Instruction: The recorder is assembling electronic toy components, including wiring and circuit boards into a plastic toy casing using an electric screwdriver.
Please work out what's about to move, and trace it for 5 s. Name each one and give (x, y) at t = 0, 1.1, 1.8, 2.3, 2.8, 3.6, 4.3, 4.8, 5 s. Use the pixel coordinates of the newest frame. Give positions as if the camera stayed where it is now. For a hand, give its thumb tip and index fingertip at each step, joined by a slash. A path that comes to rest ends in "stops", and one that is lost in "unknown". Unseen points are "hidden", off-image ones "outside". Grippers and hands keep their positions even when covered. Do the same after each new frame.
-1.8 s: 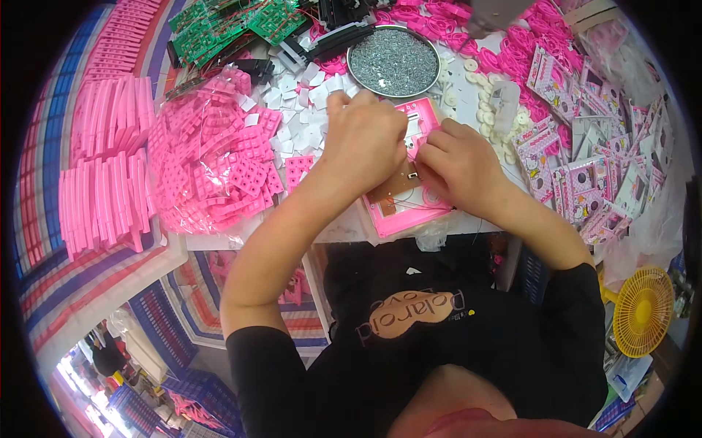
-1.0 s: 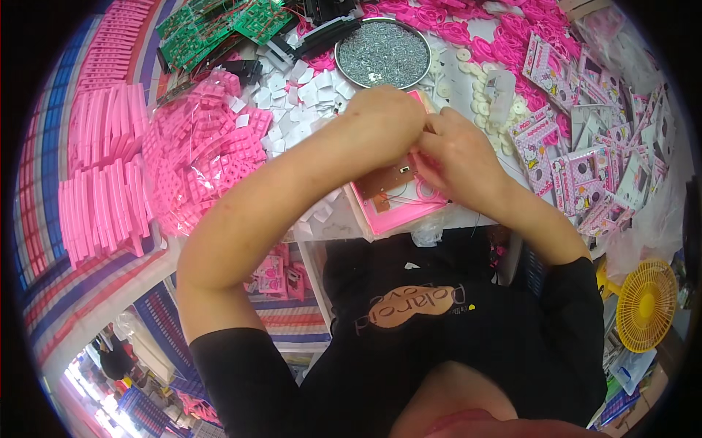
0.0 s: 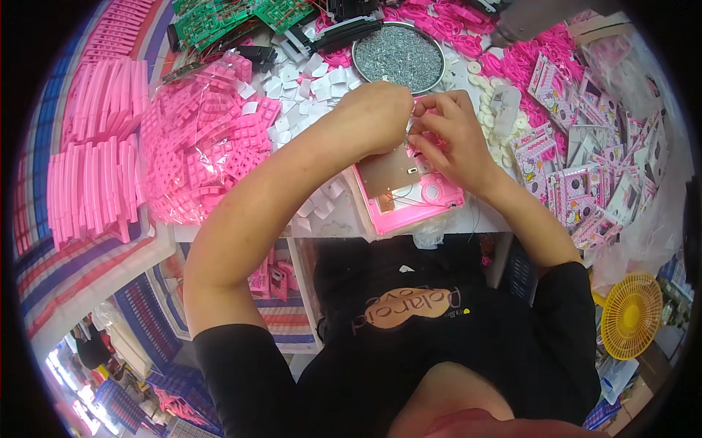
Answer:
black and gray plastic mechanism: (346, 35) (346, 35) (346, 35) (346, 35) (325, 36) (395, 157) (394, 149) (391, 161) (388, 169)
left hand: (395, 124)/(388, 123) (366, 76)/(353, 71) (376, 138)/(374, 130) (378, 143)/(375, 142) (378, 149)/(375, 144) (370, 148)/(363, 144) (372, 150)/(364, 143) (373, 163)/(378, 153) (378, 154)/(375, 145)
right hand: (415, 140)/(420, 134) (421, 156)/(413, 139) (387, 133)/(397, 124) (405, 160)/(401, 131) (337, 45)/(312, 30) (411, 152)/(412, 131) (412, 151)/(400, 113) (413, 161)/(396, 144) (411, 164)/(396, 147)

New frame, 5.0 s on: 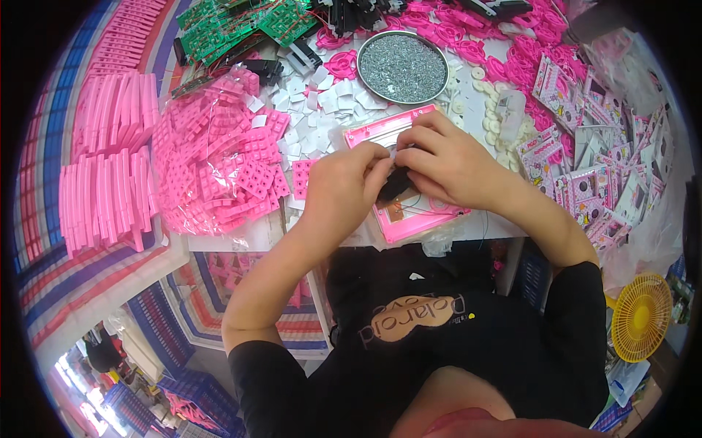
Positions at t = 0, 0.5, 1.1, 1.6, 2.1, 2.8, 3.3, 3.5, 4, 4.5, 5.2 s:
black and gray plastic mechanism: (395, 180) (395, 176) (394, 174) (408, 164) (408, 164) (411, 160) (399, 175) (399, 179) (409, 177) (418, 168) (391, 134)
gray electric screwdriver: (598, 20) (598, 20) hidden hidden (474, 33) (581, 160) (543, 132) (532, 140) (528, 201) (517, 42) (517, 42)
left hand: (385, 164)/(381, 156) (390, 164)/(382, 164) (386, 158)/(381, 158) (383, 73)/(377, 67) (393, 60)/(383, 58) (413, 182)/(408, 168) (396, 195)/(383, 174) (396, 199)/(384, 179) (401, 203)/(387, 185) (396, 201)/(387, 181) (401, 189)/(379, 143)
right hand: (417, 173)/(402, 158) (426, 190)/(413, 158) (425, 192)/(412, 155) unknown

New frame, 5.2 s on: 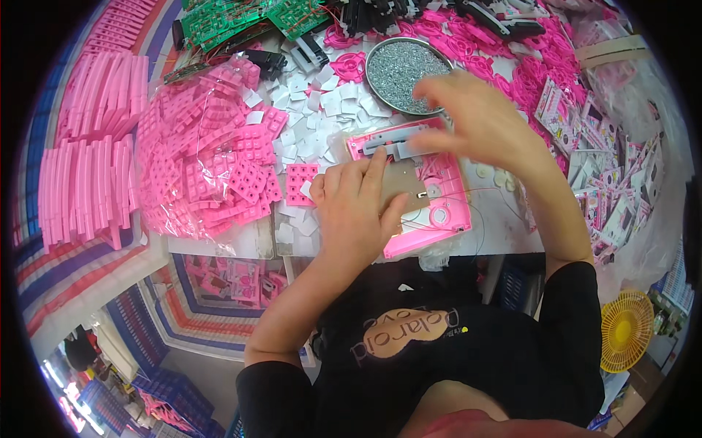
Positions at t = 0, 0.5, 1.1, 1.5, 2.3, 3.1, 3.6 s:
pink toy casing with circuit board: (415, 188) (415, 188) (415, 188) (415, 188) (415, 188) (364, 229) hidden
black and gray plastic mechanism: (395, 143) (406, 137) (401, 138) (401, 138) (414, 136) (320, 205) hidden
gray electric screwdriver: (553, 74) (553, 74) (565, 43) (625, 123) (567, 79) (489, 8) hidden
coiled pink cord: hidden hidden hidden hidden hidden (517, 74) (464, 143)
left hand: (400, 201)/(383, 152) (395, 129)/(383, 115) (389, 54)/(394, 53) (424, 163)/(428, 147) (405, 156)/(403, 132) (331, 222)/(325, 186) (349, 251)/(339, 215)
right hand: (424, 134)/(432, 109) (420, 155)/(413, 124) (560, 39)/outside (539, 138)/(524, 48) (460, 85)/(468, 56) (505, 75)/(505, 52) (483, 121)/(470, 112)

